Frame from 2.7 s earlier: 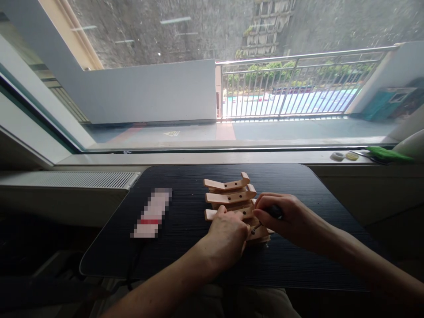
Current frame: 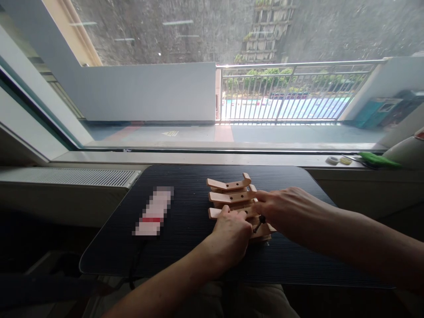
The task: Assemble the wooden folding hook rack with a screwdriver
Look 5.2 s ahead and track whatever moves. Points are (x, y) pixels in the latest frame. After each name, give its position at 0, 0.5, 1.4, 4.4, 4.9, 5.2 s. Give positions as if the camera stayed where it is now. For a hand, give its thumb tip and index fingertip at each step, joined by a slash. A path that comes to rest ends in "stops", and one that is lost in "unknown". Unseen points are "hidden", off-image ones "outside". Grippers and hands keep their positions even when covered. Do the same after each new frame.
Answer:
right hand: (267, 216)/(258, 224) (268, 218)/(249, 216) (270, 215)/(254, 220) (272, 213)/(268, 222) (271, 213)/(280, 222) (276, 218)/(267, 218)

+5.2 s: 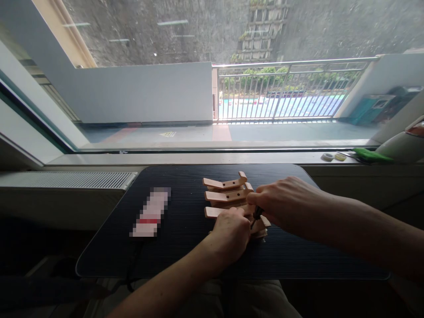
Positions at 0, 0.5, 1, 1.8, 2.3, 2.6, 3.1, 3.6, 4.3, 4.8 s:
right hand: (267, 214)/(260, 214) (261, 205)/(259, 207) (267, 205)/(260, 210) (270, 207)/(266, 214) (264, 206)/(263, 212) (262, 206)/(261, 212) (262, 211)/(265, 215) (263, 212)/(256, 213) (267, 217)/(262, 224) (269, 213)/(264, 221)

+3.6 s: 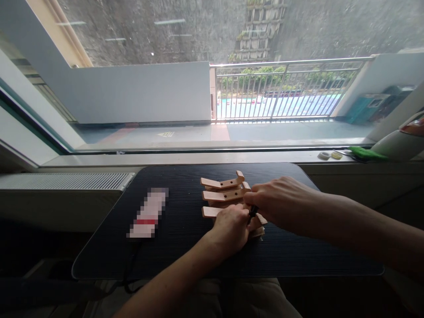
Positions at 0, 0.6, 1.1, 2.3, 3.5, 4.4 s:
left hand: (256, 221)/(253, 223) (258, 226)/(252, 226) (247, 234)/(253, 228) (243, 234)/(245, 235) (254, 228)/(252, 225) (253, 227)/(251, 224)
right hand: (260, 211)/(253, 212) (263, 215)/(259, 223) (266, 212)/(261, 220) (266, 215)/(262, 223) (261, 219)/(258, 225) (256, 219)/(260, 226)

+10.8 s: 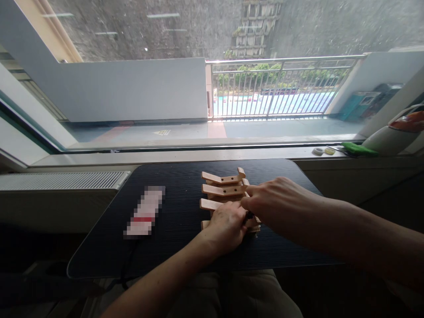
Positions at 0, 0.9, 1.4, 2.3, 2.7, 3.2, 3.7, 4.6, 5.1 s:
wooden hook rack: (230, 202) (230, 202) (230, 203) (229, 200) (230, 198) (229, 199) (228, 198) (212, 213) (216, 205)
black-handled screwdriver: (249, 214) (248, 216) (249, 217) (250, 213) (247, 212) (245, 213) (240, 195) (232, 168) (215, 161)
left hand: (249, 223)/(249, 218) (248, 224)/(248, 218) (248, 226)/(247, 225) (247, 224)/(250, 215) (231, 226)/(234, 220) (239, 223)/(236, 224) (230, 194)/(235, 187) (175, 182)/(177, 186) (201, 174)/(207, 174)
right hand: (260, 212)/(261, 221) (257, 213)/(255, 223) (261, 213)/(265, 220) (260, 210)/(263, 222) (258, 211)/(261, 222) (251, 212)/(251, 219) unknown

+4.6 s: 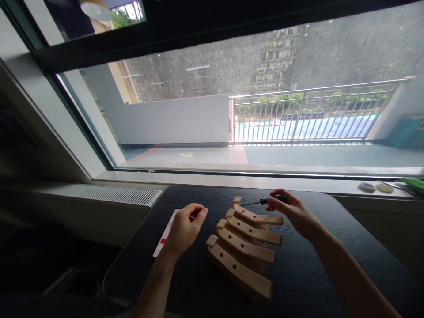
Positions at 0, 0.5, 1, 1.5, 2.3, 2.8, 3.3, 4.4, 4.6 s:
wooden hook rack: (244, 249) (245, 239) stops
black-handled screwdriver: (264, 201) (246, 192) (237, 197) stops
left hand: (209, 209)/(209, 213) (230, 202)/(235, 203) (233, 213)/(234, 212) stops
right hand: (269, 198)/(269, 197) (246, 188)/(247, 188) (237, 191)/(238, 194) stops

